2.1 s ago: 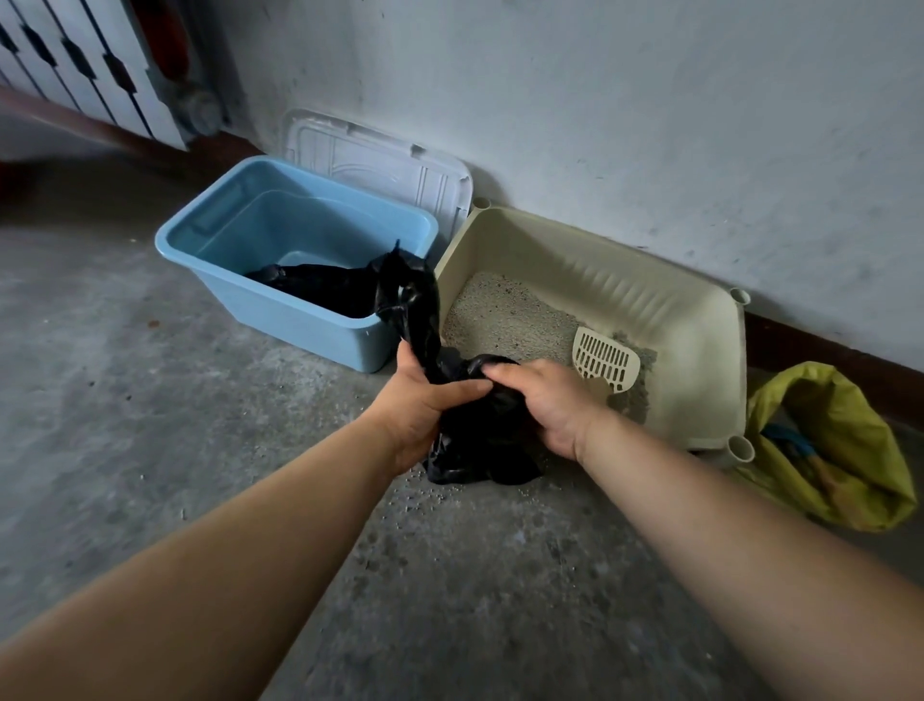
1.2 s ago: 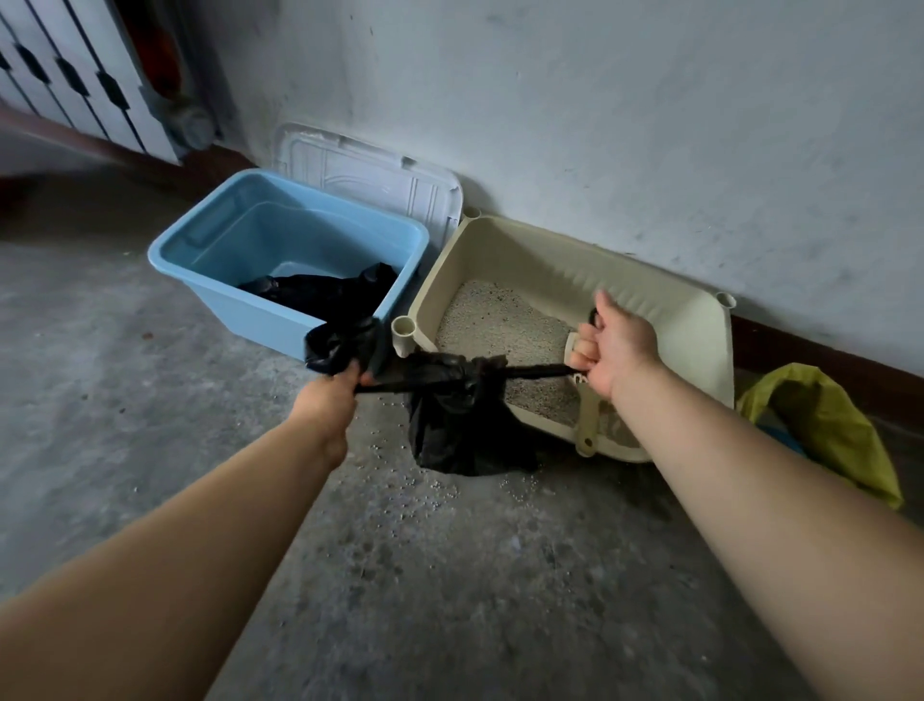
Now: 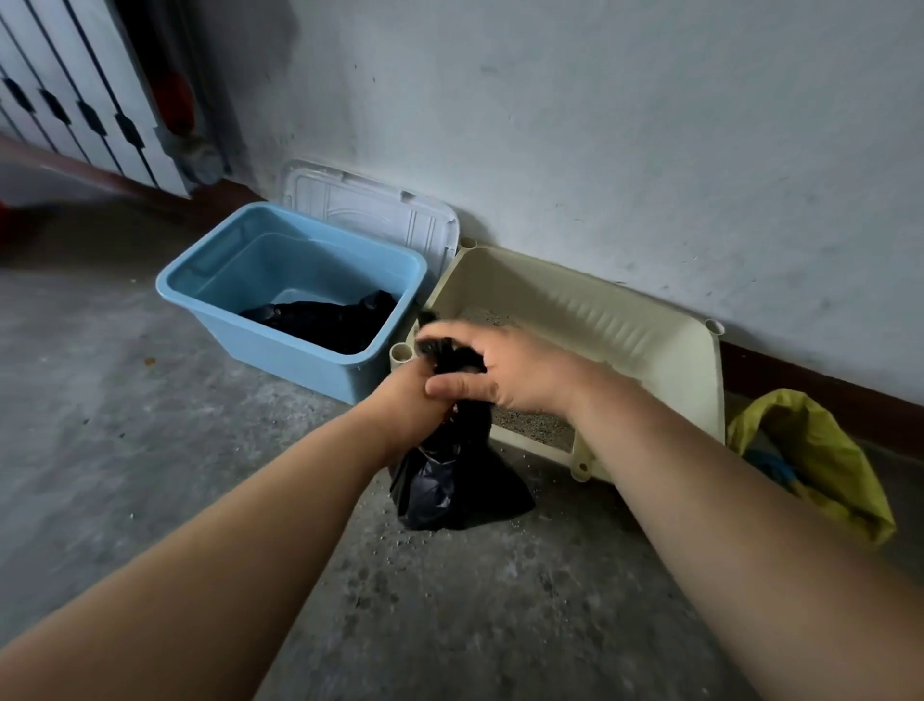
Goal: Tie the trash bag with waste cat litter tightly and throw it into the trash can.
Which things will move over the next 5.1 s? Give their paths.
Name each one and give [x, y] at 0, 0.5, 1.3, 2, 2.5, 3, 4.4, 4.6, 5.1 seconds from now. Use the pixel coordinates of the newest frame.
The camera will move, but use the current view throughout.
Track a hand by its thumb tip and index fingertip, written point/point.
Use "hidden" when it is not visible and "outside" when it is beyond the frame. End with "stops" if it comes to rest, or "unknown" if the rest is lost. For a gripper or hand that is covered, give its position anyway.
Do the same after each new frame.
black plastic trash bag: [456, 477] [474, 420] [453, 471] [368, 403] [382, 343] [392, 394] [412, 367] [361, 358] [154, 289]
left hand: [481, 378]/[484, 378] [501, 483]/[467, 391] [436, 423]/[448, 399] [370, 355]/[370, 355] [299, 349]/[331, 358] [373, 348]/[370, 357] [349, 323]/[392, 292] [300, 298]/[360, 282] [112, 246]/[158, 195]
right hand: [426, 386]/[420, 341] [422, 326]/[407, 326] [502, 280]/[522, 248] [381, 377]/[382, 393] [333, 420]/[323, 433] [381, 367]/[398, 357] [387, 321]/[362, 285] [341, 326]/[334, 305] [150, 236]/[158, 239]

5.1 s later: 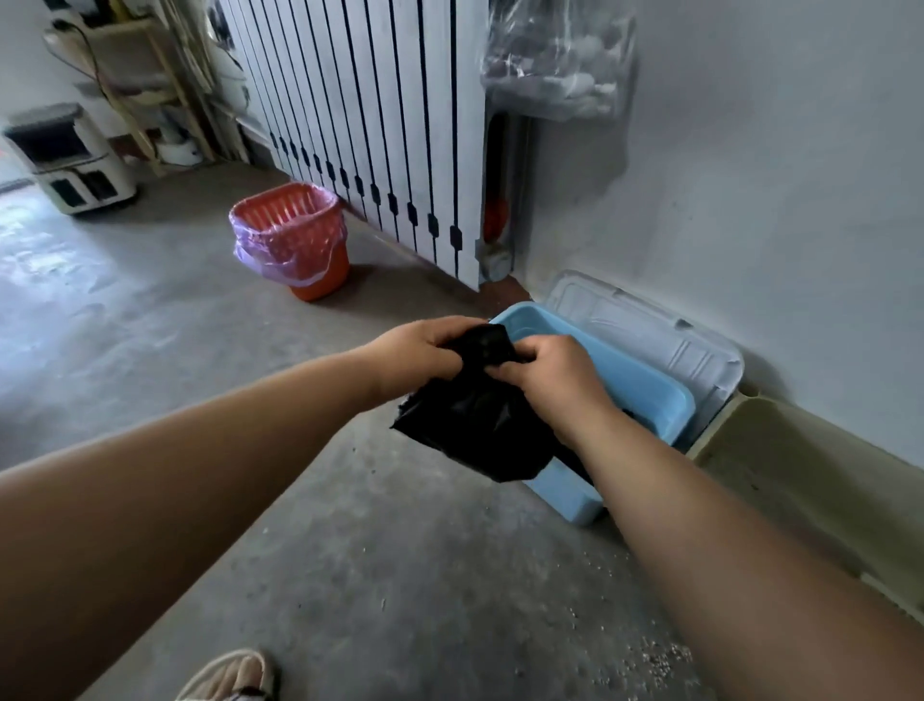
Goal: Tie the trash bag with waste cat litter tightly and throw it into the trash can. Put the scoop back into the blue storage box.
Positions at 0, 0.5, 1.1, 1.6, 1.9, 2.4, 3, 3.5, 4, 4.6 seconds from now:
black plastic trash bag: [476, 416] [414, 337] [349, 290] [244, 194] [234, 152] [264, 168] [288, 224] [288, 224] [288, 224] hidden
left hand: [457, 372]/[496, 330] [419, 290]/[416, 232] [315, 223]/[322, 204] [198, 106]/[213, 82] [189, 80]/[189, 55] [218, 138]/[220, 131] [252, 198]/[251, 191] [221, 137]/[229, 138] [235, 84]/[260, 86] [361, 104]/[407, 108]
right hand: [483, 365]/[485, 366] [398, 264]/[400, 265] [314, 211]/[326, 211] [196, 95]/[206, 85] [201, 74]/[207, 69] [253, 121]/[259, 115] [288, 191]/[280, 178] [250, 139]/[248, 126] [263, 75]/[277, 68] [391, 127]/[442, 110]

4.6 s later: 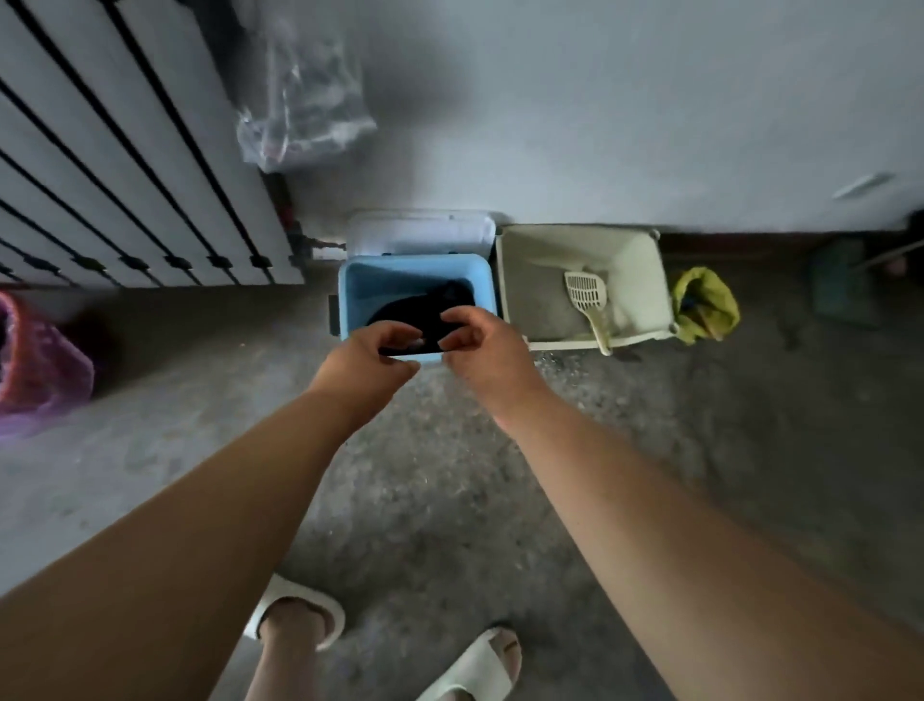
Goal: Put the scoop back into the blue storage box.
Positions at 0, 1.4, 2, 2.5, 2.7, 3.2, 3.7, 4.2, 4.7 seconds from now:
beige slotted litter scoop: [591, 304] [591, 304] [597, 308] [599, 284] [574, 295] [621, 287] [566, 251] [434, 298] [444, 319]
left hand: [419, 359]/[419, 330] [667, 307]/[664, 292] [591, 328]/[588, 316] [559, 331]/[555, 322] [569, 338]/[556, 330] [574, 333]/[566, 323] [586, 275]/[571, 284] [452, 281]/[449, 292] [460, 308]/[462, 311]
right hand: [446, 358]/[439, 319] [700, 313]/[694, 301] [609, 333]/[608, 325] [630, 308]/[620, 300] [614, 296]/[591, 285] [654, 282]/[632, 277] [568, 290]/[557, 290] [490, 312]/[479, 287] [470, 307]/[460, 303]

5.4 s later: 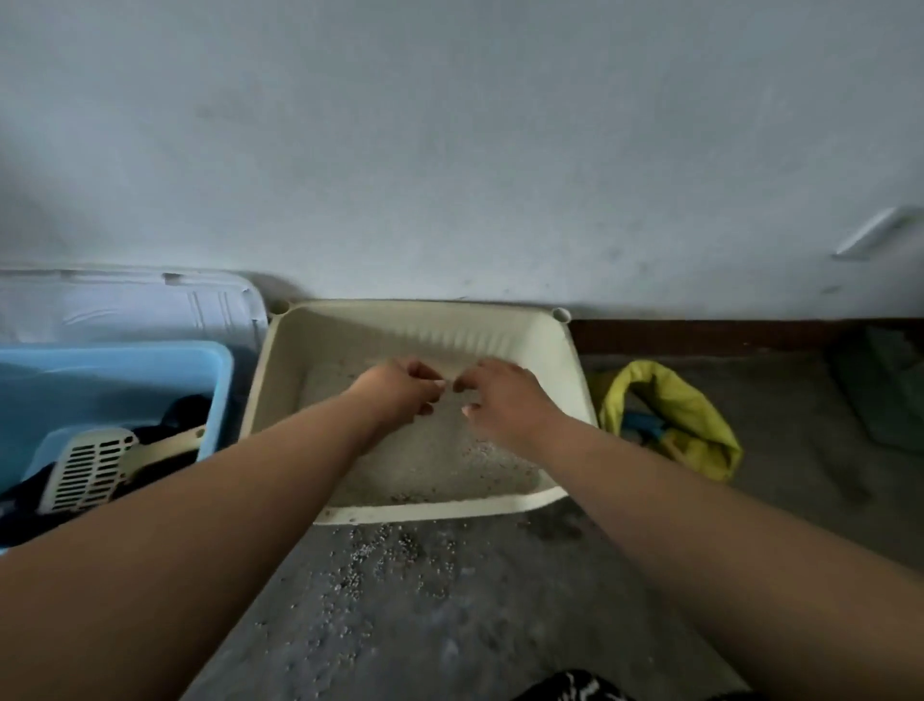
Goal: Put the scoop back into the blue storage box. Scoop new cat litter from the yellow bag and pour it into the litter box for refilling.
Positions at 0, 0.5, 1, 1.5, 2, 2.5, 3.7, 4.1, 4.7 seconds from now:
blue shovel with wooden handle: [650, 431] [661, 432] [680, 393] [646, 443] [634, 439] [647, 445] [686, 441] [699, 422] [518, 381]
left hand: [446, 381]/[443, 382] [661, 435]/[653, 405] [648, 417]/[625, 400] [638, 415]/[631, 391] [626, 399]/[623, 368] [614, 394]/[610, 364] [619, 382]/[635, 357] [606, 373]/[614, 348] [409, 365]/[410, 332]
right hand: [464, 401]/[452, 386] [693, 441]/[695, 430] [714, 405]/[704, 406] [685, 446]/[688, 456] [658, 439]/[671, 456] [683, 452]/[681, 457] [728, 452]/[732, 470] [744, 435]/[744, 454] [552, 390]/[554, 404]

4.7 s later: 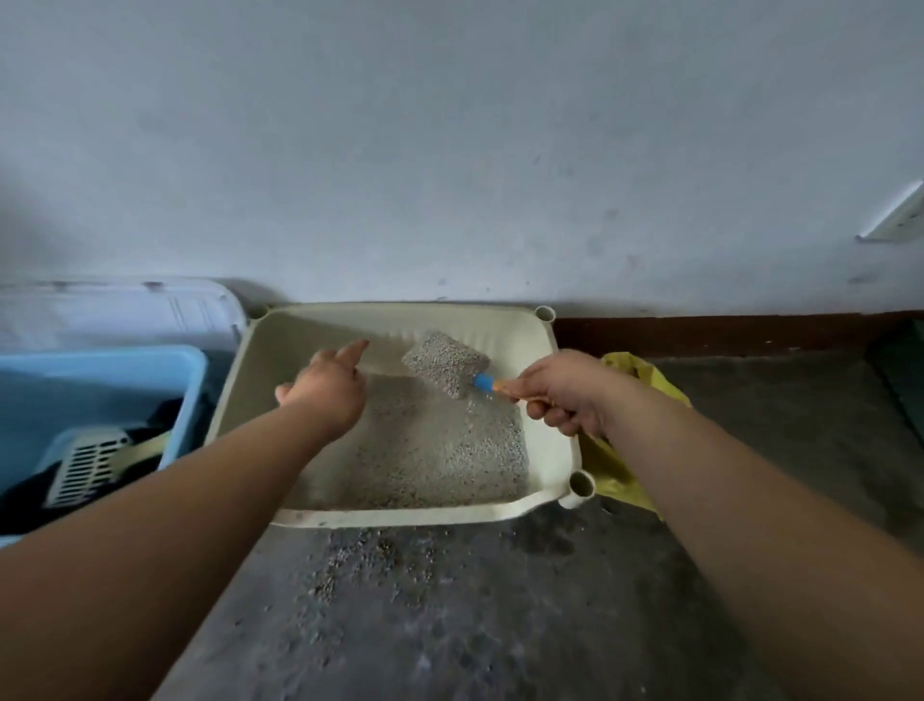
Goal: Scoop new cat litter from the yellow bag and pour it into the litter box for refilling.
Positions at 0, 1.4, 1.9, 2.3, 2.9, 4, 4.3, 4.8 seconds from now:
blue shovel with wooden handle: [481, 382] [521, 368] [695, 424] [656, 417] [629, 450] [669, 434] [613, 397] [455, 371]
left hand: [358, 366]/[363, 333] [376, 421]/[383, 389] [559, 415]/[559, 394] [597, 435]/[602, 400] [588, 424]/[601, 391] [539, 405]/[564, 377] [471, 411]/[499, 377] [330, 443]/[363, 420]
right hand: [501, 389]/[509, 404] [548, 383]/[553, 398] [740, 461]/[738, 447] [677, 427]/[670, 435] [646, 463]/[648, 476] [713, 459]/[709, 460] [660, 417]/[648, 427] [477, 379]/[485, 391]

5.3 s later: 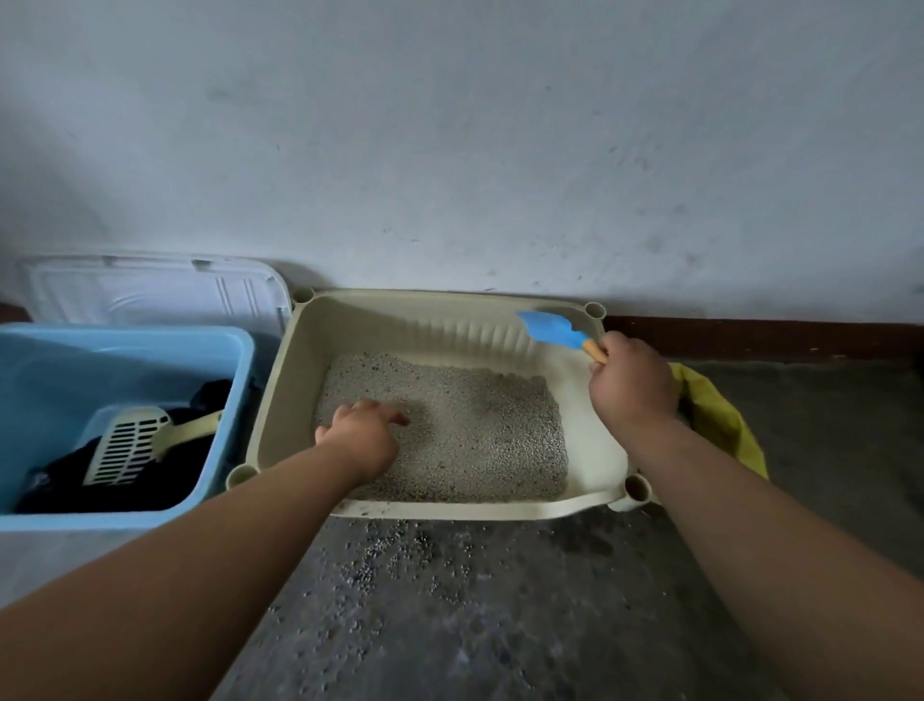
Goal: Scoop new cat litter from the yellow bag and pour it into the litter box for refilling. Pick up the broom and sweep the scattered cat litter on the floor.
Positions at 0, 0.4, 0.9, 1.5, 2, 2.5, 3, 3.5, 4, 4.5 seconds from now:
blue shovel with wooden handle: [572, 338] [562, 354] [730, 384] [658, 434] [650, 432] [646, 437] [641, 443] [641, 443] [641, 443] hidden
left hand: [382, 437]/[411, 412] [422, 432]/[443, 406] [584, 414]/[588, 399] [615, 427]/[613, 404] [573, 439]/[572, 418] [529, 396]/[531, 371] [591, 294]/[569, 265] unknown
right hand: [600, 358]/[604, 355] [597, 374]/[597, 372] [782, 421]/[783, 401] [698, 434]/[702, 449] [692, 439]/[682, 436] [610, 359]/[598, 350] [715, 253]/[703, 237] unknown

